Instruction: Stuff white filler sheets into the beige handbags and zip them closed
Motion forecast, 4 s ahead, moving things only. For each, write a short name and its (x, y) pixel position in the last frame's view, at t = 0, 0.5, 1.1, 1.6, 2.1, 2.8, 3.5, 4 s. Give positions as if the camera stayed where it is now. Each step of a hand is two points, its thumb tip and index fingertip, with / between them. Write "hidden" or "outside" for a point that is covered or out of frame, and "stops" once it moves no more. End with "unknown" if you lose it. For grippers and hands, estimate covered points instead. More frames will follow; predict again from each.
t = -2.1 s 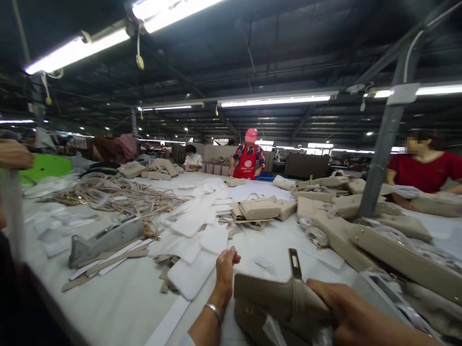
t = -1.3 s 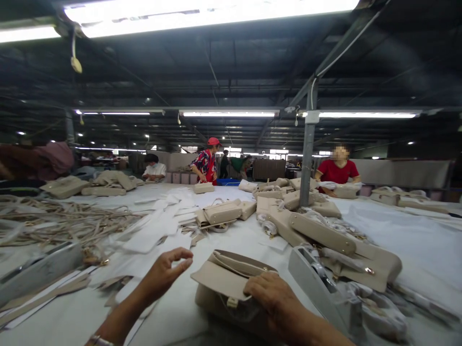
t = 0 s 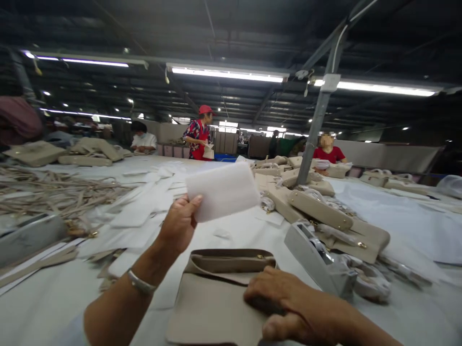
beige flap handbag: (222, 296) (228, 298) (261, 310) (261, 310) (261, 310) (241, 341) (244, 345) outside
white foam filler sheet: (222, 191) (245, 219) (259, 252) (250, 259) (251, 265) (252, 246) (274, 234) (279, 238)
left hand: (202, 195)/(205, 191) (229, 225)/(228, 215) (249, 274)/(255, 272) (248, 268)/(248, 261) (246, 265)/(242, 254) (203, 333)/(212, 301) (231, 290)/(225, 301) (267, 302)/(267, 300)
right hand: (257, 338)/(246, 306) (264, 260)/(268, 262) (266, 249)/(261, 230) (268, 277)/(258, 252) (264, 299)/(255, 259) (258, 246)/(259, 235) (281, 237)/(282, 231) (288, 240)/(289, 235)

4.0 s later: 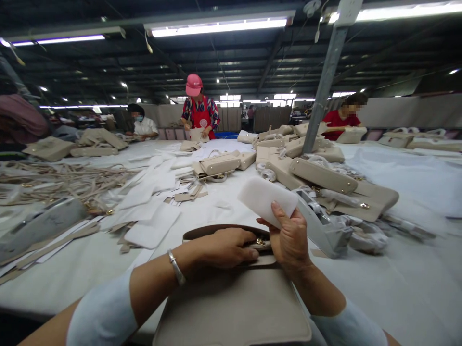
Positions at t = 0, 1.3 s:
beige flap handbag: (232, 288) (233, 253)
white foam filler sheet: (267, 201) (251, 200)
left hand: (255, 255)/(256, 254) (203, 214)/(201, 219)
right hand: (275, 201)/(279, 198) (254, 200)/(261, 198)

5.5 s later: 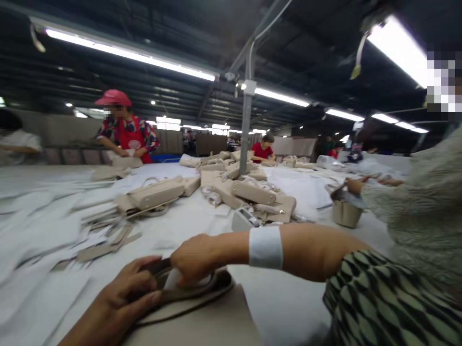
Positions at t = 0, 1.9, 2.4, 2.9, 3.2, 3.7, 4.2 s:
beige flap handbag: (195, 312) (211, 273) (186, 336) (170, 345) (166, 343) (166, 335) (132, 330)
white foam filler sheet: (173, 280) (185, 272) (184, 273) (162, 284) (157, 283) (163, 286) (151, 286)
right hand: (180, 288)/(181, 277) (205, 271)/(200, 276) (203, 274)/(199, 275) (167, 284)/(176, 284) (165, 283)/(175, 286) (158, 292)/(170, 294) (158, 289)/(161, 294)

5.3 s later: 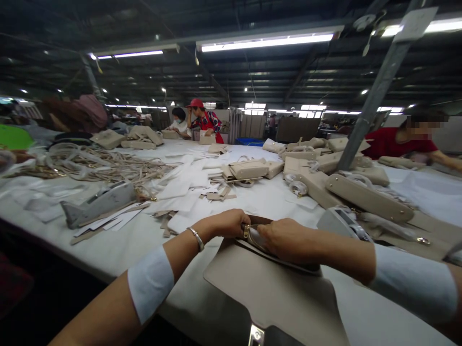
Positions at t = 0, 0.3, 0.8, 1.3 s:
left hand: (242, 237)/(244, 237) (242, 238)/(249, 237) (247, 233)/(247, 234) (244, 227)/(247, 228)
right hand: (265, 244)/(264, 244) (262, 239)/(263, 243) (268, 239)/(263, 238) (274, 238)/(276, 239)

